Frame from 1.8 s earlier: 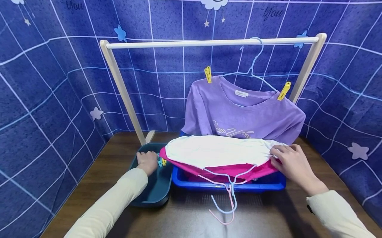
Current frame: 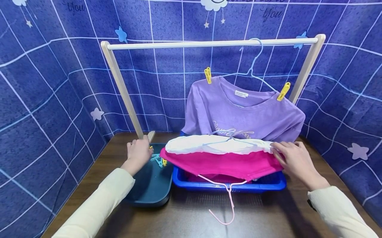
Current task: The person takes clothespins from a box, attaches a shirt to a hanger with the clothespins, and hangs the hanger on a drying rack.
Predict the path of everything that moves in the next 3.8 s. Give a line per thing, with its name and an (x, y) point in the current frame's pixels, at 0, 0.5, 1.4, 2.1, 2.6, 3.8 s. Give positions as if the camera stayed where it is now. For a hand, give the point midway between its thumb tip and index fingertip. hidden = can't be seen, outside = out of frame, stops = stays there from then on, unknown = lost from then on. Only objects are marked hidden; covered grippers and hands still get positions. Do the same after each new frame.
yellow clothespin: (150, 147) (151, 139) (171, 132) (182, 135) (185, 137) (188, 137)
left hand: (146, 145) (148, 138) (166, 131) (177, 134) (180, 136) (182, 136)

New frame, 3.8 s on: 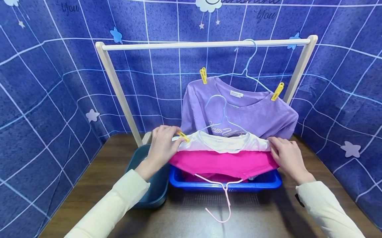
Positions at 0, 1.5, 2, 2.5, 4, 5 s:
left hand: (178, 136) (151, 133) (149, 143) (152, 153) (151, 163) (153, 158)

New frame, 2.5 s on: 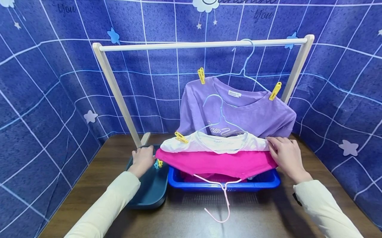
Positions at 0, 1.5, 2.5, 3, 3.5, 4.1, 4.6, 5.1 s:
light blue clothespin: hidden hidden hidden hidden hidden (153, 145) (159, 132) (170, 123)
left hand: (150, 154) (150, 163) (151, 159) (148, 160) (147, 153) (149, 143) (156, 131) (166, 122)

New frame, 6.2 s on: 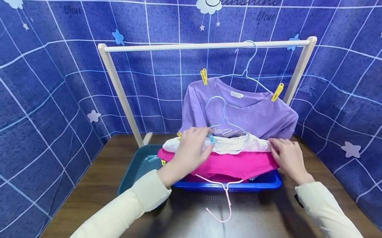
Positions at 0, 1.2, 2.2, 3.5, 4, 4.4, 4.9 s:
white T-shirt on light blue hanger: (220, 146) (215, 144) (217, 145) (218, 146) (217, 145) (215, 145) (233, 145)
light blue clothespin: (211, 139) (248, 143) hidden hidden hidden (258, 135) (258, 135)
left hand: (209, 139) (244, 143) (255, 135) (258, 136) (253, 139) (245, 144) (227, 145)

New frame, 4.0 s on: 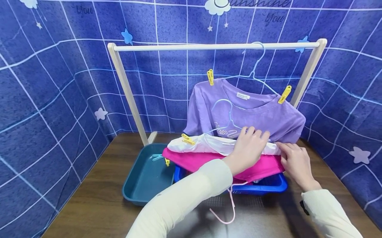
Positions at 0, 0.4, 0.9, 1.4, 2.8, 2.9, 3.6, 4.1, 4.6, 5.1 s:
white T-shirt on light blue hanger: (222, 146) (220, 145) (238, 146) (223, 147) (224, 147) (224, 147) (225, 146) (225, 144) (227, 137) (228, 133)
yellow clothespin: (188, 139) (188, 139) (188, 139) (188, 139) (188, 139) (188, 139) (188, 139) (189, 136) (187, 125) (189, 114)
light blue clothespin: hidden (264, 137) (264, 137) (264, 137) (264, 137) (264, 137) (264, 137) (264, 135) (266, 127) (268, 119)
left hand: (259, 140) (250, 145) (233, 146) (214, 140) (169, 138) (169, 139) (171, 145) (170, 142) (170, 131) (171, 119)
right hand: (276, 148) (276, 148) (276, 147) (276, 147) (275, 146) (275, 146) (275, 147) (277, 146) (279, 139) (282, 132)

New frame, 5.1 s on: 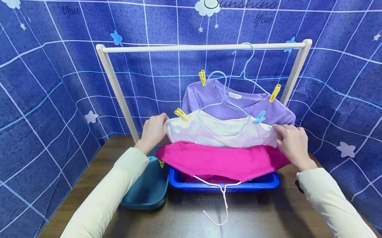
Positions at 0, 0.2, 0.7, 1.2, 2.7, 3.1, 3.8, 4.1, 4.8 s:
white T-shirt on light blue hanger: (221, 132) (222, 130) (222, 127) (222, 123) stops
yellow clothespin: (181, 115) (182, 111) (183, 102) (182, 90) (182, 90) (184, 88) stops
light blue clothespin: (260, 118) (261, 115) (262, 106) (263, 98) (257, 97) stops
left hand: (164, 121) (165, 116) (165, 107) (163, 95) (161, 100) (161, 104) (154, 120) (154, 130) (152, 147)
right hand: (273, 130) (274, 127) (274, 120) (275, 112) (270, 112) (273, 113) (276, 133) (273, 147) (267, 165)

